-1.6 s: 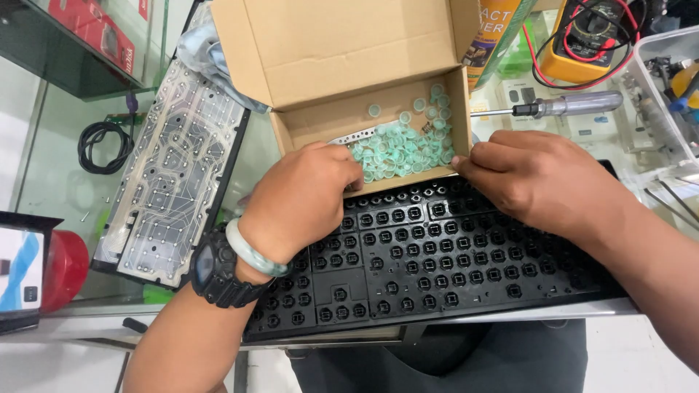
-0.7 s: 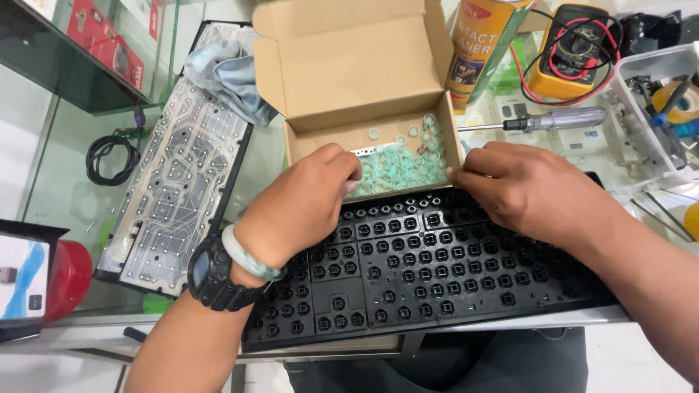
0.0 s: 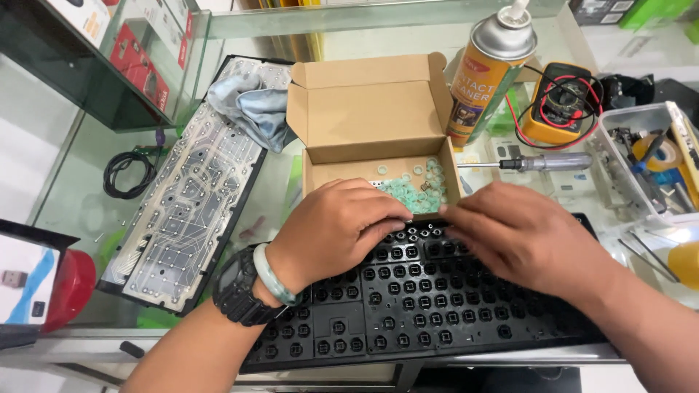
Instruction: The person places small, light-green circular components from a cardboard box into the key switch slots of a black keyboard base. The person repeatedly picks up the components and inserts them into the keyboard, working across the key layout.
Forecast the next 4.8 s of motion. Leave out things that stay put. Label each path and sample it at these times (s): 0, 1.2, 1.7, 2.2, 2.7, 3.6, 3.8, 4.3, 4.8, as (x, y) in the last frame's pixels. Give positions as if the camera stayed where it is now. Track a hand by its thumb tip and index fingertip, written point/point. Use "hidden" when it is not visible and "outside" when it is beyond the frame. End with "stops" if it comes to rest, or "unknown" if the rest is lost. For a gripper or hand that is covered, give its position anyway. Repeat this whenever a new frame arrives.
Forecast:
left hand: (404, 226)/(407, 220) (404, 223)/(410, 208) (360, 178)/(362, 172) (357, 178)/(357, 173) (350, 169)/(351, 162) (311, 177)/(301, 163) (312, 178)/(302, 150) (300, 184)/(309, 163) (355, 202)/(351, 207)
right hand: (450, 236)/(439, 209) (528, 209)/(520, 210) (559, 226)/(545, 225) (556, 223)/(555, 234) (564, 215)/(543, 220) (485, 211)/(464, 199) (479, 212)/(460, 208) (471, 224)/(457, 217) (475, 223)/(457, 217)

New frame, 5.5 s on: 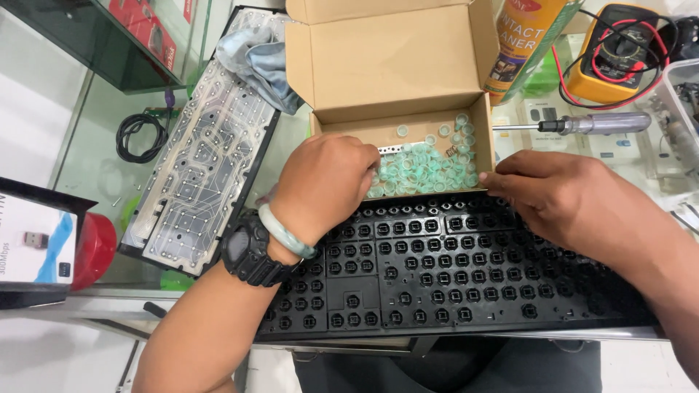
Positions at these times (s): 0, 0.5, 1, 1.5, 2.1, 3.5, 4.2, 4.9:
left hand: (365, 170)/(362, 177) (368, 179)/(367, 174) (380, 175)/(382, 174) (384, 160)/(386, 173) (364, 127)/(373, 131) (382, 141)/(380, 133) (340, 131)/(358, 125) (306, 107)/(310, 102)
right hand: (506, 190)/(487, 184) (506, 192)/(485, 184) (506, 197)/(484, 184) (513, 194)/(486, 184) (514, 192)/(485, 182) (369, 149)/(365, 146) (366, 211)/(371, 209) (342, 216)/(326, 215)

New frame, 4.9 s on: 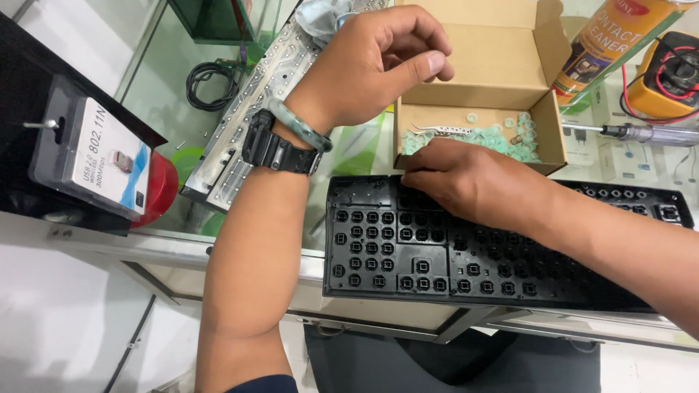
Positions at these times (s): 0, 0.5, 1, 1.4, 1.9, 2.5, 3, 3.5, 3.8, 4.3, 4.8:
light-green rubber dome: hidden hidden hidden hidden hidden (472, 131) (474, 128) (429, 179) hidden hidden hidden
left hand: (441, 60)/(445, 57) (447, 84)/(435, 71) (446, 81)/(437, 71) (448, 82)/(439, 72) (447, 96)/(441, 73) (473, 130)/(473, 98) (476, 134)/(476, 95) (448, 51)/(436, 57) stops
right hand: (420, 183)/(404, 180) (416, 179)/(417, 184) (412, 190)/(420, 195) (411, 199)/(416, 200) (442, 170)/(447, 182) (473, 129)/(477, 124) (476, 129)/(481, 122) (431, 179)/(434, 173) (422, 184)/(424, 180) (420, 184)/(422, 183) (430, 182)/(423, 190)

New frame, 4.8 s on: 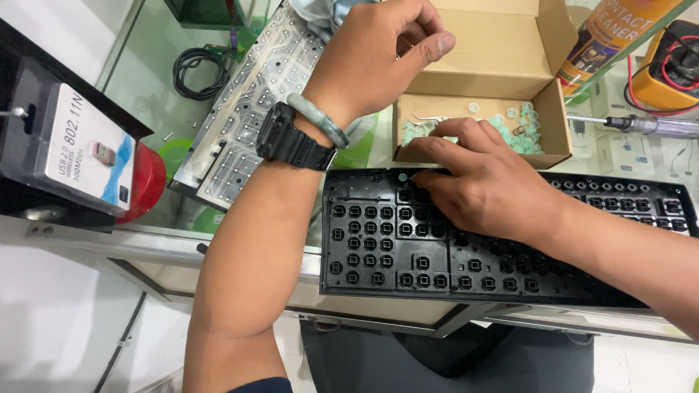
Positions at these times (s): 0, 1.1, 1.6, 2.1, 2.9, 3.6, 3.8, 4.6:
open cardboard box: (476, 76) (476, 76) (476, 76) (476, 76) (467, 69) (472, 62) stops
left hand: (451, 39)/(438, 47) (440, 134)/(470, 143) (442, 127)/(465, 135) (440, 117)/(457, 116) (423, 119)/(433, 133) (499, 113)/(505, 93) (504, 119)/(512, 96) (495, 120)/(504, 97)
right hand: (430, 175)/(423, 183) (647, 155)/(647, 134) (647, 165)/(646, 144) (540, 129)/(531, 120) (559, 109)/(552, 100) (516, 115)/(532, 106) (529, 114)/(533, 103) (507, 116)/(506, 111)

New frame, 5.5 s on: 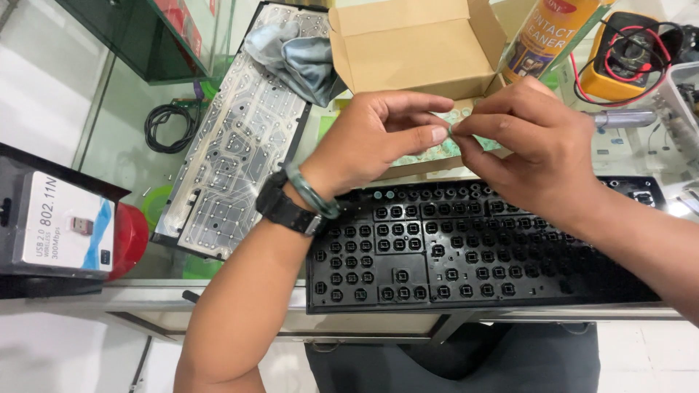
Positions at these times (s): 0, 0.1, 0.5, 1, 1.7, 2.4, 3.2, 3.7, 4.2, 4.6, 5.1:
light-green rubber dome: (450, 130) (445, 149) (408, 192) (404, 192) (403, 192) (402, 195) (397, 189) stops
left hand: (444, 136)/(450, 108) (422, 117)/(429, 96) (367, 68)/(374, 54) (358, 61)/(363, 65) (359, 62)/(367, 59) (360, 63)/(369, 46) (385, 97)/(394, 77) (403, 136)/(417, 127) (408, 134)/(417, 125) (416, 126)/(416, 117) (377, 107)/(367, 109)
right hand: (456, 127)/(458, 130) (445, 145)/(448, 142) (414, 200)/(412, 190) (409, 198)/(408, 189) (404, 195)/(411, 190) (416, 191)/(407, 193) (473, 94)/(466, 92) (442, 124)/(437, 126) (433, 135)/(427, 136) (406, 116)/(413, 115) (399, 105)/(410, 101)

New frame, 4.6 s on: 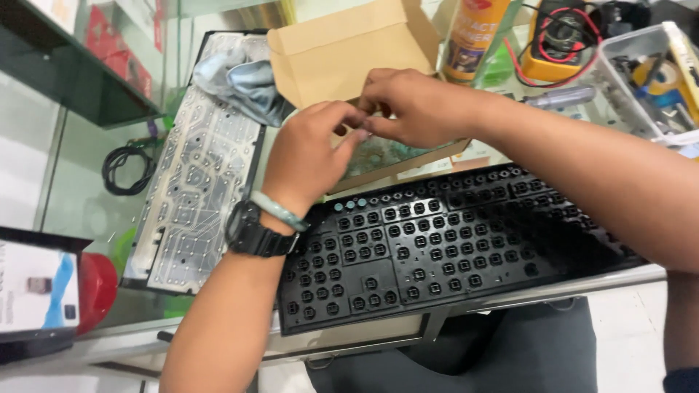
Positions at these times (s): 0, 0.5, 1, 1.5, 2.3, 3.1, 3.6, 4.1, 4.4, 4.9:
open cardboard box: (360, 93) (360, 93) (360, 93) (360, 93) (360, 93) (362, 83) (367, 73) (369, 77) (367, 79) (367, 91)
left hand: (367, 134)/(366, 126) (329, 120)/(320, 123) (307, 115)/(297, 115) (309, 99)/(307, 103) (353, 114)/(355, 110) (310, 115)/(276, 98) (292, 109)/(287, 83) (294, 113)/(293, 87) (299, 114)/(296, 90) (309, 112)/(300, 98)
right hand: (358, 125)/(367, 123) (347, 116)/(356, 112) (415, 127)/(426, 132) (348, 93)/(362, 98) (366, 119)/(364, 114) (400, 169)/(419, 172) (402, 144)/(403, 148) (434, 126)/(411, 134) (394, 143)/(414, 144) (413, 137)/(413, 139)

